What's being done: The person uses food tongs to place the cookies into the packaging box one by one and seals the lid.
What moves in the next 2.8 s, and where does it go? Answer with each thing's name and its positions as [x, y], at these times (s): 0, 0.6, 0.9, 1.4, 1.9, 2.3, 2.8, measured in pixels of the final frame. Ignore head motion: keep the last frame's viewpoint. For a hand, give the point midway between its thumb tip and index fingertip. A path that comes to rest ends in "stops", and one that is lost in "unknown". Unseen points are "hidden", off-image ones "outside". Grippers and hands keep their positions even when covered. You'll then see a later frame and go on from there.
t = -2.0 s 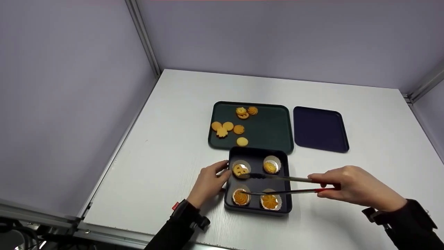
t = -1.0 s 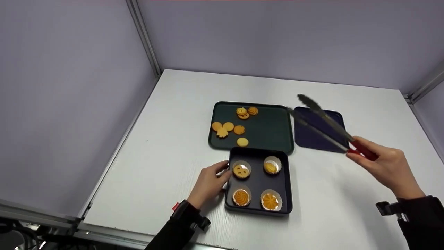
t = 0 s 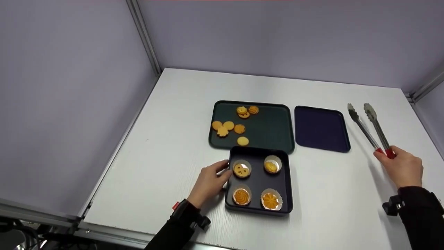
right hand: [381, 154] [380, 161] [380, 163] [377, 164] [342, 140] [320, 143] [321, 151]

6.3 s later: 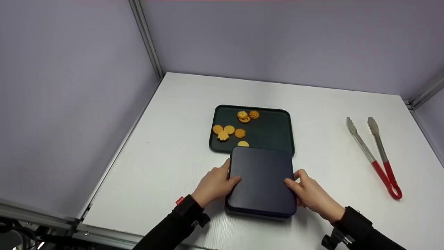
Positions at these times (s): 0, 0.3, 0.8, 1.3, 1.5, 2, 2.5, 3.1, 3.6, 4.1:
left hand: [236, 168] [234, 167] [233, 168] [247, 193] [249, 203] stops
right hand: [287, 181] [285, 181] [287, 181] [283, 187] [276, 203] [275, 206] stops

